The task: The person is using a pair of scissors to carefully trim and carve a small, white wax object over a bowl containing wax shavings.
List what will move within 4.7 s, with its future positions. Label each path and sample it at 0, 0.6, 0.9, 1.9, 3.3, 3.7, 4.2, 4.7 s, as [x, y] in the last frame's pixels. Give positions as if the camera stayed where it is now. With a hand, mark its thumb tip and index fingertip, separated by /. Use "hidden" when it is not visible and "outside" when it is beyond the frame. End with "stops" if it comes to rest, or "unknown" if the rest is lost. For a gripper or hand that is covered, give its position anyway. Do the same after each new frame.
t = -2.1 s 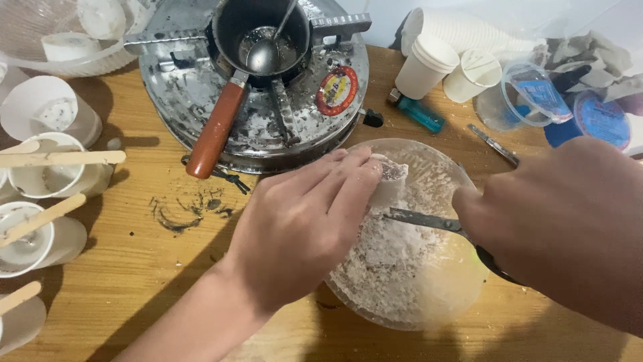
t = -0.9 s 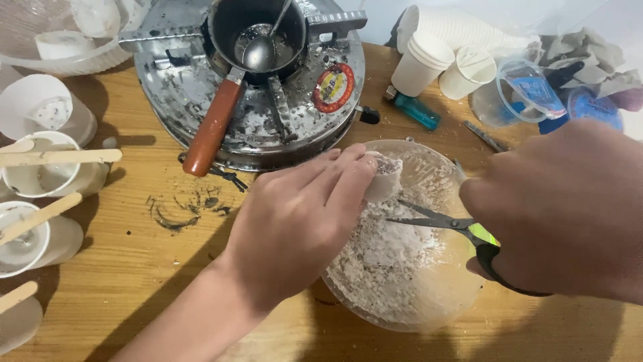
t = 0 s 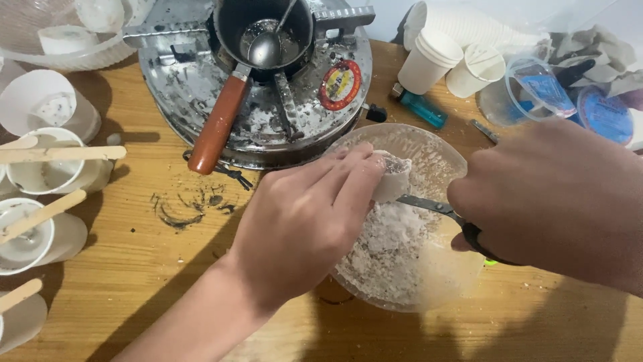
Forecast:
black-handled metal scissors: [454, 214] [463, 207] [459, 205] [480, 191] [498, 200] [496, 245] [478, 249] [465, 242]
small white wax piece: [393, 177] [388, 173] [388, 173] [384, 170] [382, 186] hidden hidden hidden
clear bowl of wax shavings: [402, 218] [406, 223] [406, 223] [409, 204] [408, 203] [416, 208] stops
left hand: [392, 178]/[374, 173] [398, 180]/[372, 172] [397, 180]/[373, 171] [391, 177]/[372, 166] [357, 196]/[365, 189] [421, 224]/[432, 198] [438, 227]/[419, 221] [435, 222]/[431, 219]
right hand: [463, 238]/[512, 210] [472, 255]/[536, 203] [463, 254]/[535, 199] [482, 228]/[541, 193] [490, 242]/[586, 212] [491, 296]/[576, 241] [467, 307]/[545, 245] [455, 303]/[531, 236]

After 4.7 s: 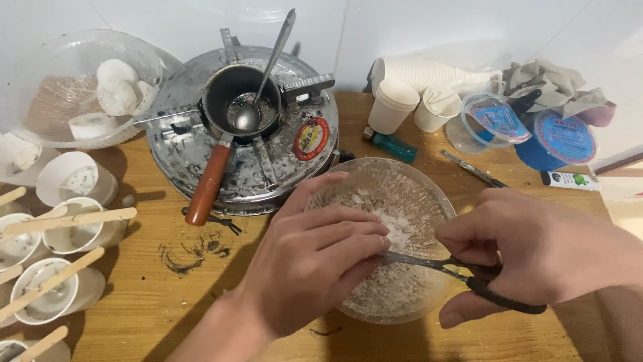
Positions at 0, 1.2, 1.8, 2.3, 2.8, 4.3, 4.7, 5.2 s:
left hand: [390, 251]/[386, 249] [379, 255]/[373, 245] [388, 266]/[386, 258] [388, 263]/[384, 255] [381, 253]/[376, 250] [380, 249]/[374, 251] [377, 250]/[369, 247] [375, 245]/[362, 251]
right hand: [440, 325]/[499, 255] [448, 325]/[511, 256] [445, 331]/[506, 256] [442, 322]/[502, 261] [447, 311]/[506, 260] [437, 317]/[497, 260] [443, 310]/[501, 254] [446, 304]/[503, 251]

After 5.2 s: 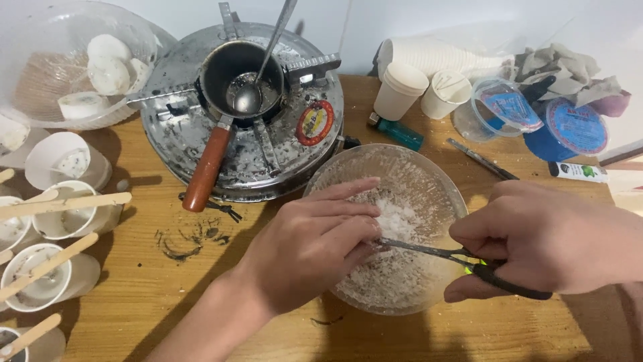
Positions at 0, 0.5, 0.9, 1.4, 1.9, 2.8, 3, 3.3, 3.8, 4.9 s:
black-handled metal scissors: [448, 254] [465, 251] [499, 240] [484, 232] [509, 225] [473, 256] [470, 255] [468, 255] [477, 256] [468, 248]
left hand: [383, 234]/[369, 240] [380, 235]/[373, 231] [397, 232]/[352, 238] [398, 215]/[368, 223] [415, 227]/[401, 219] [402, 240]/[410, 204] [405, 240]/[410, 203] [412, 246]/[409, 203] [413, 238]/[422, 213] [394, 227]/[411, 204]
right hand: [450, 295]/[511, 242] [463, 293]/[531, 241] [501, 288]/[571, 237] [486, 284]/[553, 233] [504, 277]/[581, 227] [481, 321]/[536, 251] [478, 318]/[534, 247] [478, 314]/[534, 247] [487, 316]/[541, 248] [476, 297]/[533, 240]

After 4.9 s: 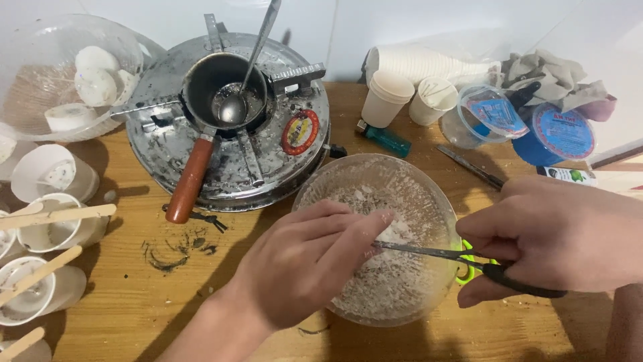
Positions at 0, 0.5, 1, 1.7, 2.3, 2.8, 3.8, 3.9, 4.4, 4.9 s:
black-handled metal scissors: [456, 255] [456, 256] [442, 257] [454, 254] [471, 240] [463, 244] [453, 266] [456, 258] [462, 264] [459, 265]
small white wax piece: hidden hidden hidden hidden [360, 250] [363, 252] [380, 237] [387, 231] [379, 230] [382, 236]
left hand: [375, 238]/[390, 215] [379, 240]/[388, 215] [378, 256]/[395, 225] [373, 240]/[389, 219] [372, 234]/[361, 222] [375, 238]/[347, 232] [380, 262]/[379, 213] [386, 257]/[386, 207] [379, 251]/[378, 198] [367, 236]/[378, 212]
right hand: [465, 304]/[520, 248] [462, 313]/[519, 248] [443, 314]/[507, 248] [457, 309]/[520, 246] [473, 292]/[536, 233] [468, 297]/[530, 247] [462, 321]/[517, 261] [464, 319]/[522, 257] [466, 323]/[524, 257] [476, 330]/[522, 259]

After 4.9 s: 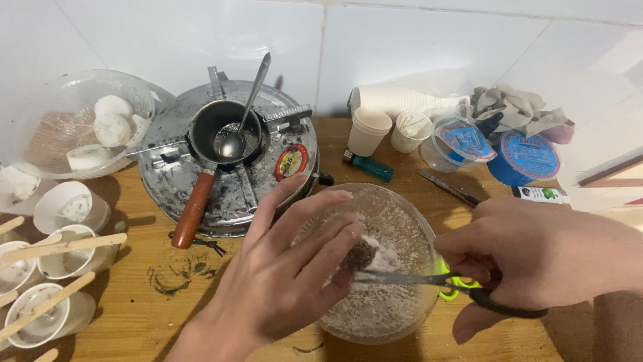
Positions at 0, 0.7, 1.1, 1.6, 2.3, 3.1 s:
black-handled metal scissors: [440, 281] [421, 246] [412, 239] [446, 239] [427, 227] [443, 236]
small white wax piece: [360, 252] [339, 226] [338, 222] [343, 224] [355, 219] [356, 224]
left hand: [347, 253]/[355, 231] [360, 246]/[324, 210] [349, 247]/[321, 199] [339, 226]/[333, 197] [343, 224]/[362, 231] [340, 222]/[354, 233]
right hand: [460, 342]/[494, 272] [421, 318]/[468, 256] [406, 294]/[467, 252] [451, 306]/[495, 248] [418, 270]/[476, 236] [444, 290]/[502, 246]

